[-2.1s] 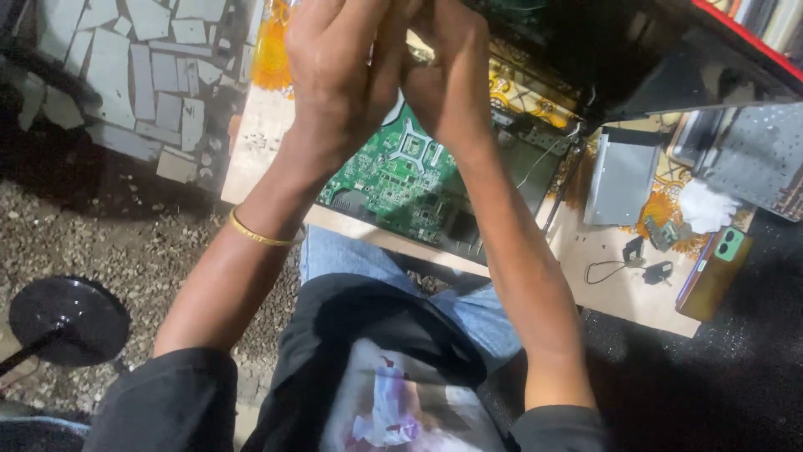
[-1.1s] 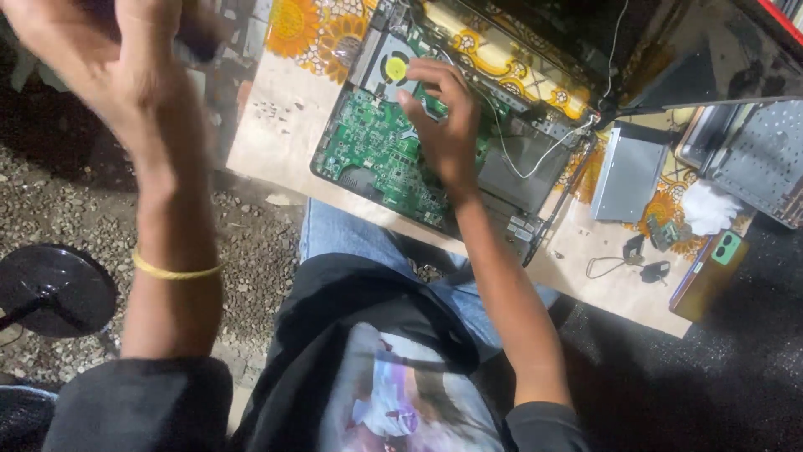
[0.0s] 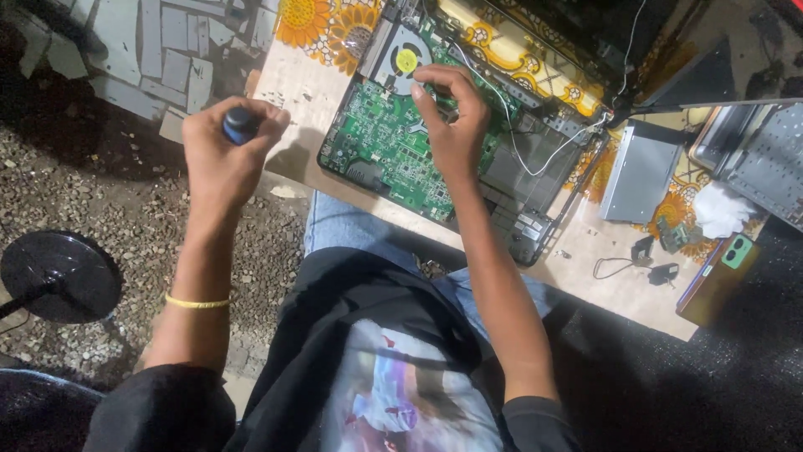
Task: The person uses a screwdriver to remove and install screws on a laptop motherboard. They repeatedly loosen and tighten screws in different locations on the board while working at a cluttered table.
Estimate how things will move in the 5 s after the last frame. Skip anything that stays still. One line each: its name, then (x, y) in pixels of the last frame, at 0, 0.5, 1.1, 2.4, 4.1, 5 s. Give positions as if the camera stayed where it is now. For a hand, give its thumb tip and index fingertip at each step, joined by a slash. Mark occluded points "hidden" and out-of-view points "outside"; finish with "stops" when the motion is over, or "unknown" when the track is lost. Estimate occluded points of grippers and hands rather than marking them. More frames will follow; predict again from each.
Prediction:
blue-handled screwdriver: (240, 126) (335, 199) (171, 172) (186, 168) hidden hidden
left hand: (282, 119)/(276, 128) (354, 148)/(359, 160) (95, 117)/(140, 141) (199, 125)/(212, 154) unknown
right hand: (418, 87)/(416, 78) (365, 158)/(369, 143) (415, 154)/(405, 160) (400, 167)/(393, 189) (414, 119)/(407, 125) (416, 119)/(408, 125)

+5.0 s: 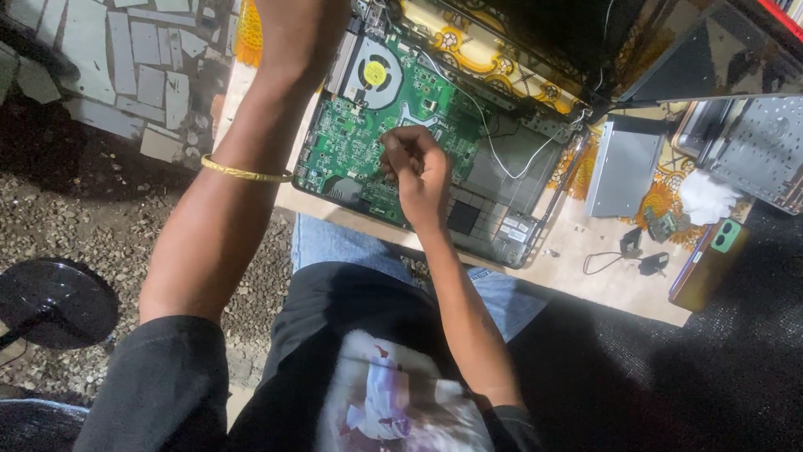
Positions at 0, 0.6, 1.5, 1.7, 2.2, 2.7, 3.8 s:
blue-handled screwdriver: hidden hidden hidden (286, 57) (285, 78) (293, 90) (228, 142)
right hand: (390, 136)/(383, 142) (392, 136)/(384, 141) (382, 147)/(385, 124) (380, 152)/(381, 135) (383, 148)/(381, 141) (372, 157)/(374, 154) (298, 131)/(295, 131)

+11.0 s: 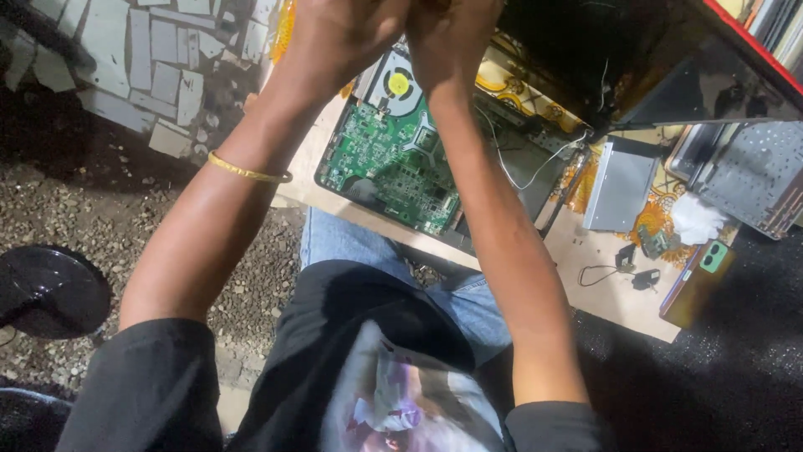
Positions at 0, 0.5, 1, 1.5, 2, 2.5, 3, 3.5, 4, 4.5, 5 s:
blue-handled screwdriver: hidden hidden (271, 44) (314, 198) (238, 160) (221, 150) (223, 150) (224, 147) (224, 142) (220, 147) (222, 151)
right hand: outside outside/(434, 16) (396, 58)/(390, 31) (397, 62)/(391, 33) (518, 222)/(516, 213) (558, 268)/(552, 266) (550, 259)/(548, 262) stops

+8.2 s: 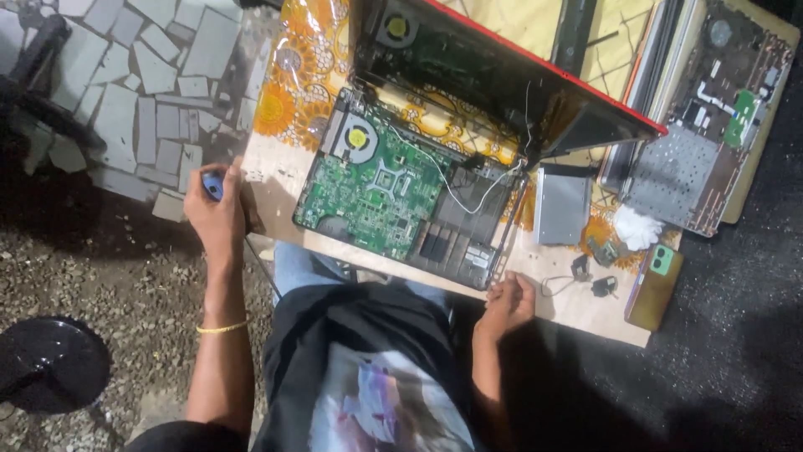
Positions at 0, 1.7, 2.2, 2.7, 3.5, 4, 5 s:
blue-handled screwdriver: (220, 197) (408, 315) (409, 306) (408, 309) (406, 309) (319, 276) (282, 198)
gray-handled cleaning brush: hidden hidden hidden (165, 296) (317, 99) stops
left hand: (230, 165)/(224, 168) (247, 385)/(243, 376) unknown
right hand: (511, 273)/(510, 274) (425, 330)/(415, 339) (424, 318)/(421, 336) (425, 319)/(417, 332) (422, 318)/(422, 333) (360, 305)/(351, 301) (378, 296)/(371, 287)

